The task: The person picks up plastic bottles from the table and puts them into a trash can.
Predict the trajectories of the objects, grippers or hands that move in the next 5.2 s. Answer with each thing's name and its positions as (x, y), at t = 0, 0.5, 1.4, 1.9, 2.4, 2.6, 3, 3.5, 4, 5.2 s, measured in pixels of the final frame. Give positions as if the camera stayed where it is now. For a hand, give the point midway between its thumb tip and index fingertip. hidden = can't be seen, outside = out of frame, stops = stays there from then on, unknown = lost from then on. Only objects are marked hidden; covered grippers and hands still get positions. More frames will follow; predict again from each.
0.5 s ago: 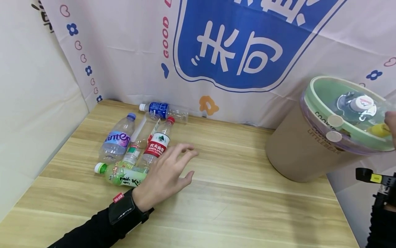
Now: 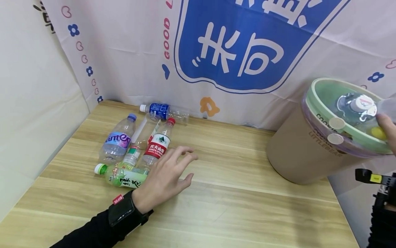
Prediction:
red-label water bottle with red cap: (157, 145) (157, 145) (157, 145) (157, 145) (157, 145) (157, 145) (157, 147) (159, 147) (163, 144) (207, 156)
left hand: (190, 167) (186, 166) (169, 160) (167, 162) (161, 157) (154, 155) (154, 154) (154, 152) (158, 148) (196, 159)

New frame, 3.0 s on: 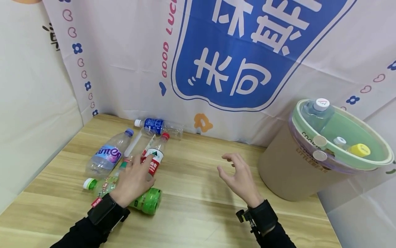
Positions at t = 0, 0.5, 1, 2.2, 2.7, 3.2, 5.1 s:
red-label water bottle with red cap: (153, 158) (155, 158) (160, 154) (203, 164) (209, 171) (209, 172) (304, 113)
left hand: (148, 167) (148, 164) (152, 161) (190, 172) (195, 179) (195, 180) (178, 175)
right hand: (214, 163) (212, 167) (214, 169) (224, 157) (218, 163) (217, 164) (320, 131)

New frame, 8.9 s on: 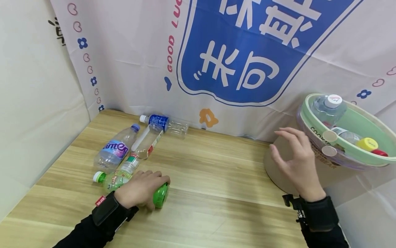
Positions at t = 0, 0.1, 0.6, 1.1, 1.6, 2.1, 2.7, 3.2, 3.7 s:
green tea bottle: (132, 187) (132, 187) (135, 186) (152, 180) (174, 177) (186, 176) (188, 175) (190, 178) (190, 179)
left hand: (158, 197) (158, 197) (162, 192) (175, 186) (192, 182) (204, 182) (207, 177) stops
right hand: (269, 140) (260, 143) (232, 158) (232, 160) (232, 161) (227, 165) (223, 168) (214, 175) (209, 179)

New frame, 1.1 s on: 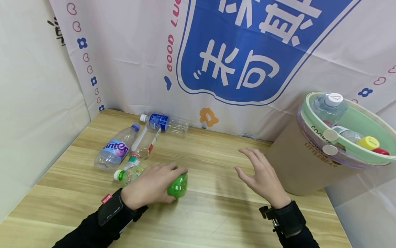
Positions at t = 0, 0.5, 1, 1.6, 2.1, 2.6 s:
green tea bottle: (152, 180) (173, 177) (186, 175) (188, 175) (189, 178) (190, 179)
left hand: (176, 185) (192, 182) (205, 181) (207, 176) stops
right hand: (232, 160) (232, 160) (228, 164) (223, 168) (214, 174) (209, 178)

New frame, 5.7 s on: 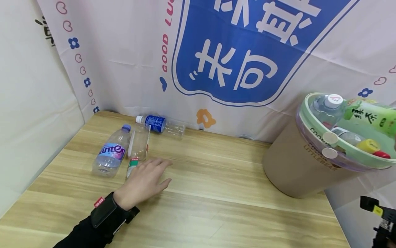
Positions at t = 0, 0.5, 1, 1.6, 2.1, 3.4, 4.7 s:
clear squarish bottle with green neck label: (138, 147) (138, 147) (138, 147) (138, 147) (138, 147) (139, 146) (152, 151)
left hand: (166, 171) (165, 171) (162, 170) (153, 159) (145, 162) (138, 156) (138, 156)

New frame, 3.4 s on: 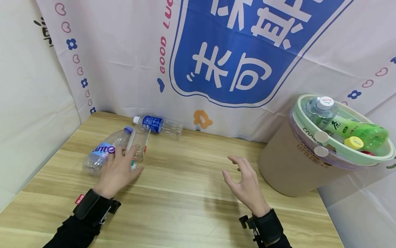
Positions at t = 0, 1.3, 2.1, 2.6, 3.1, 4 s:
clear squarish bottle with green neck label: (138, 145) (151, 150) (175, 145) (201, 152) (213, 162) (216, 165)
left hand: (136, 156) (136, 155) (156, 153) (179, 159) (192, 166) (190, 168)

